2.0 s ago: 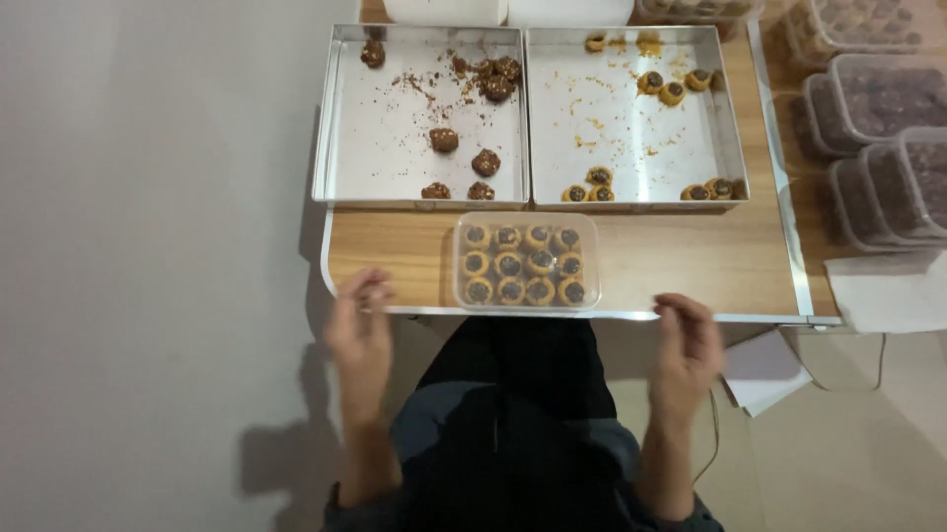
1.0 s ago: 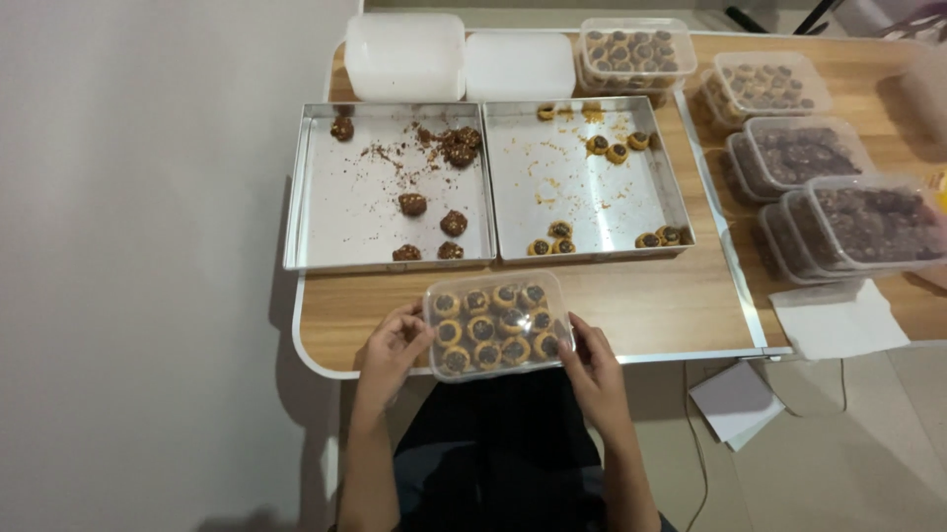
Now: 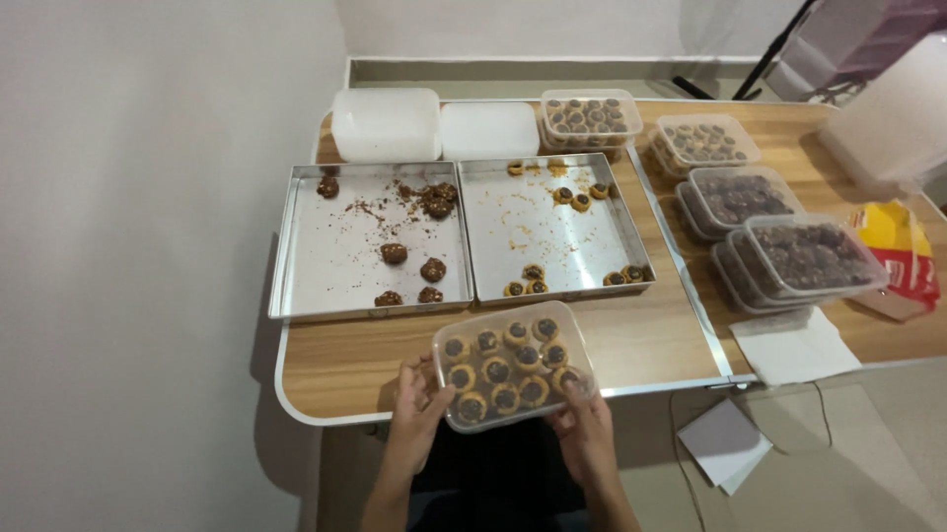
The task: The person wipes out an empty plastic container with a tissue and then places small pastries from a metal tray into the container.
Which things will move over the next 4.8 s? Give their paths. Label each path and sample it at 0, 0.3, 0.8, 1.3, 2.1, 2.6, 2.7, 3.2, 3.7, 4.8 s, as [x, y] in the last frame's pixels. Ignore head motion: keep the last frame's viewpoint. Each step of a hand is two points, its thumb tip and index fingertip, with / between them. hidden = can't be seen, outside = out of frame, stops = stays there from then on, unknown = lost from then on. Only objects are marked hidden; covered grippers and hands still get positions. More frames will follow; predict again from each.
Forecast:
clear lidded container of chocolate-topped pastries: [512, 365] [531, 358] [620, 296] [632, 237] [691, 141] [726, 127] [728, 124] [727, 128] stops
left hand: [451, 386]/[432, 361] [467, 382]/[453, 355] [427, 354]/[428, 347] [447, 357]/[446, 352] [440, 352]/[440, 350] [436, 343]/[440, 347] stops
right hand: [568, 382]/[561, 366] [581, 380]/[569, 368] [664, 320]/[654, 313] [677, 255]/[663, 253] [738, 158]/[736, 165] [759, 144]/[766, 143] [758, 146]/[772, 142] [765, 150]/[768, 145] [764, 145]/[771, 139] [735, 150]/[780, 149]

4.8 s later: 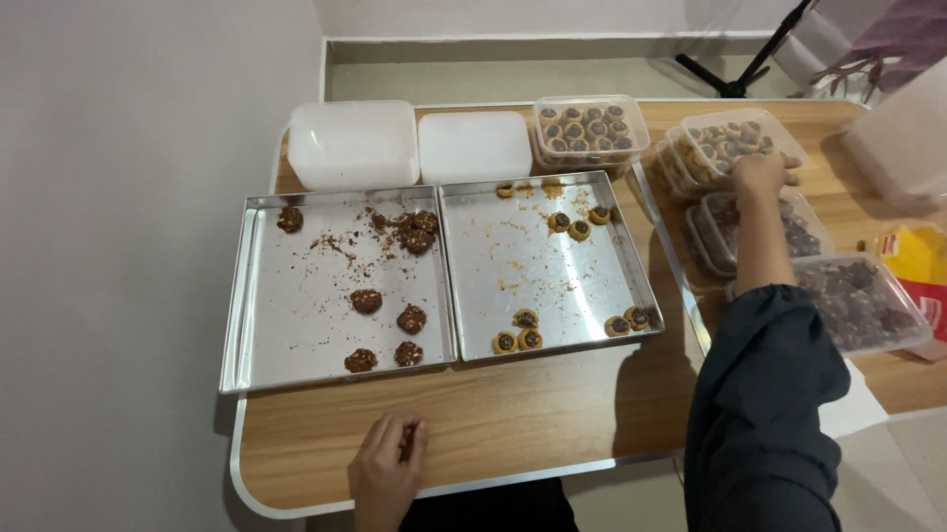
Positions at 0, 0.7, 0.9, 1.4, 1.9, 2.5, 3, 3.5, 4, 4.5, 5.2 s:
left hand: [419, 424]/[420, 427] [421, 432]/[421, 436] [424, 436]/[423, 437] [429, 439]/[425, 433] [383, 444]/[372, 438] [309, 229]/[314, 216] [343, 192]/[352, 177] [338, 181]/[348, 174] [335, 173]/[342, 177] [341, 186]/[347, 177] [324, 192]/[347, 193]
right hand: [752, 166]/[803, 164] [732, 166]/[731, 166] [720, 167]/[731, 160] [526, 422]/[521, 416] [539, 421]/[528, 413] [547, 416]/[537, 408] [548, 419]/[536, 412] [549, 419]/[537, 412] [552, 420]/[541, 415] [555, 425]/[542, 417] [556, 430]/[544, 419]

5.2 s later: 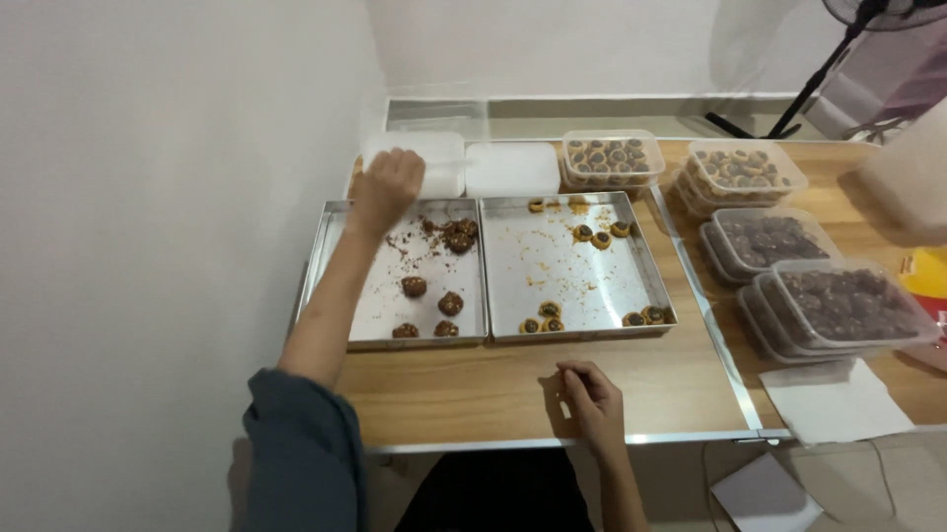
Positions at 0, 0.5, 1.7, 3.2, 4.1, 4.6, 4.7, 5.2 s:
empty clear plastic container: [426, 139] [485, 430] [375, 405] [358, 431] [434, 461] [392, 456] [390, 446] [398, 458]
white paper tissue: [834, 400] [834, 400] [834, 400] [798, 423] [456, 412] [439, 458] [445, 468] [465, 442]
left hand: [392, 174]/[409, 175] [472, 457]/[473, 442] [354, 430]/[380, 365] [360, 433]/[393, 363] [456, 501]/[448, 411] [401, 479]/[411, 388] [394, 474]/[408, 384] [410, 504]/[426, 397]
right hand: [568, 375]/[558, 368] [518, 482]/[591, 381] [785, 434]/[828, 446] [706, 442]/[782, 439] [450, 460]/[437, 457] [444, 514]/[419, 497] [443, 522]/[441, 524] [448, 488]/[433, 455]

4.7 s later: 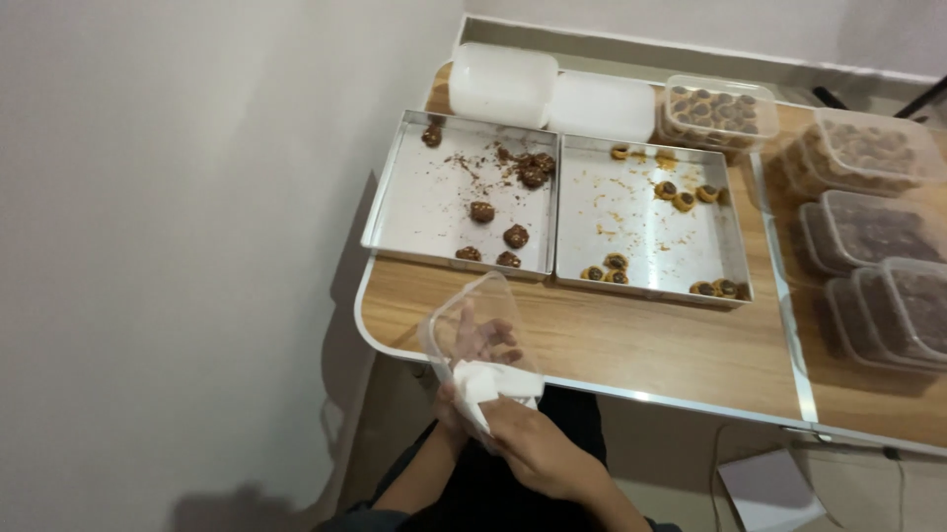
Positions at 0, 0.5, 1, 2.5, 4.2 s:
empty clear plastic container: [481, 352] [482, 366] [561, 398] [464, 353] [474, 345]
white paper tissue: [494, 389] [514, 370] [600, 347] [489, 389] [515, 335]
left hand: [450, 383]/[469, 305] [462, 413]/[484, 321] [558, 444]/[548, 338] [452, 325]/[479, 311] [458, 364]/[463, 318]
right hand: [487, 436]/[482, 437] [492, 408]/[481, 376] [575, 368]/[575, 359] [470, 450]/[480, 414] [495, 360]/[478, 318]

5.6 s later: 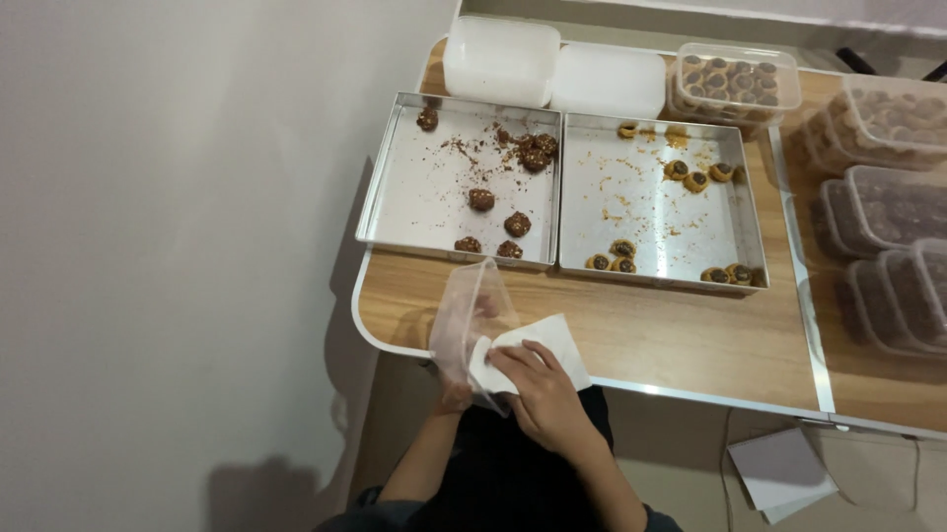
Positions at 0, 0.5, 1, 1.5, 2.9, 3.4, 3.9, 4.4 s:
empty clear plastic container: [475, 334] [464, 332] [468, 338] [467, 341] [540, 353] [537, 343] [493, 334] [456, 356]
white paper tissue: [530, 355] [524, 352] [599, 352] [524, 356] [554, 373] [571, 356] [539, 370] [662, 363]
left hand: [473, 367]/[472, 300] [453, 353]/[474, 305] [452, 385]/[474, 303] [465, 382]/[476, 314] [528, 418]/[523, 331] [534, 402]/[519, 319] [489, 382]/[480, 298] [422, 395]/[442, 306]
right hand: [503, 389]/[489, 357] [505, 385]/[487, 347] [629, 365]/[605, 352] [509, 370]/[502, 330] [594, 358]/[536, 340] [606, 346]/[555, 321] [580, 352]/[546, 335] [713, 370]/[689, 333]

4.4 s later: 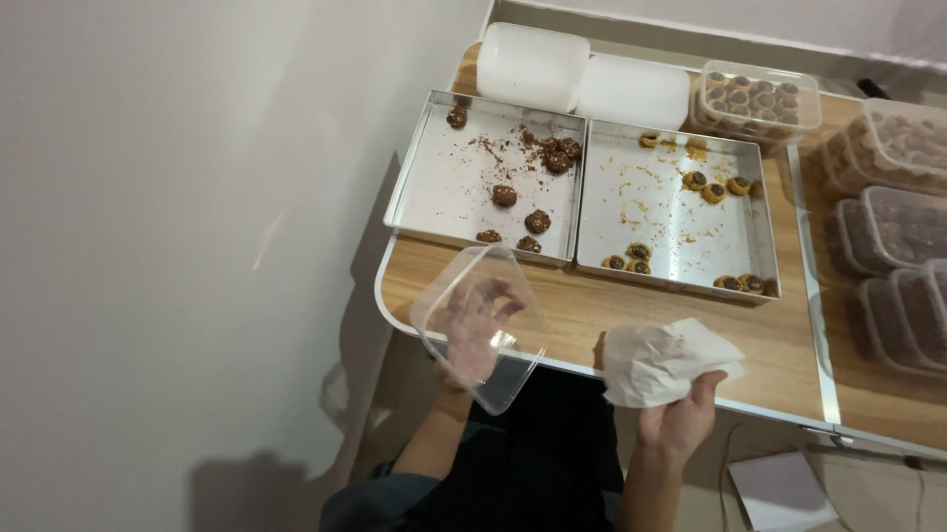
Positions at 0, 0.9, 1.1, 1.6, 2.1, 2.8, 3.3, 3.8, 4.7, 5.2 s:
empty clear plastic container: [479, 327] [514, 337] [513, 327] [523, 320] [534, 311] [563, 304] [576, 309] stops
white paper tissue: [669, 362] [550, 367] [548, 375] [583, 370] [818, 395] [851, 397] [868, 392] stops
left hand: [442, 365]/[465, 283] [508, 402]/[497, 308] [511, 395]/[479, 312] [518, 387]/[479, 307] [549, 368]/[464, 289] [524, 349]/[505, 288] [509, 353]/[512, 307] [510, 347]/[513, 313] [520, 365]/[519, 324] [524, 362]/[522, 324]
right hand: [719, 370]/[697, 335] [549, 389]/[542, 347] [554, 400]/[539, 354] [630, 350]/[589, 334] [885, 425]/[861, 383] [900, 405]/outside [921, 396]/outside [783, 280]/[754, 260] [737, 299]/[741, 278] [740, 296]/[745, 274]

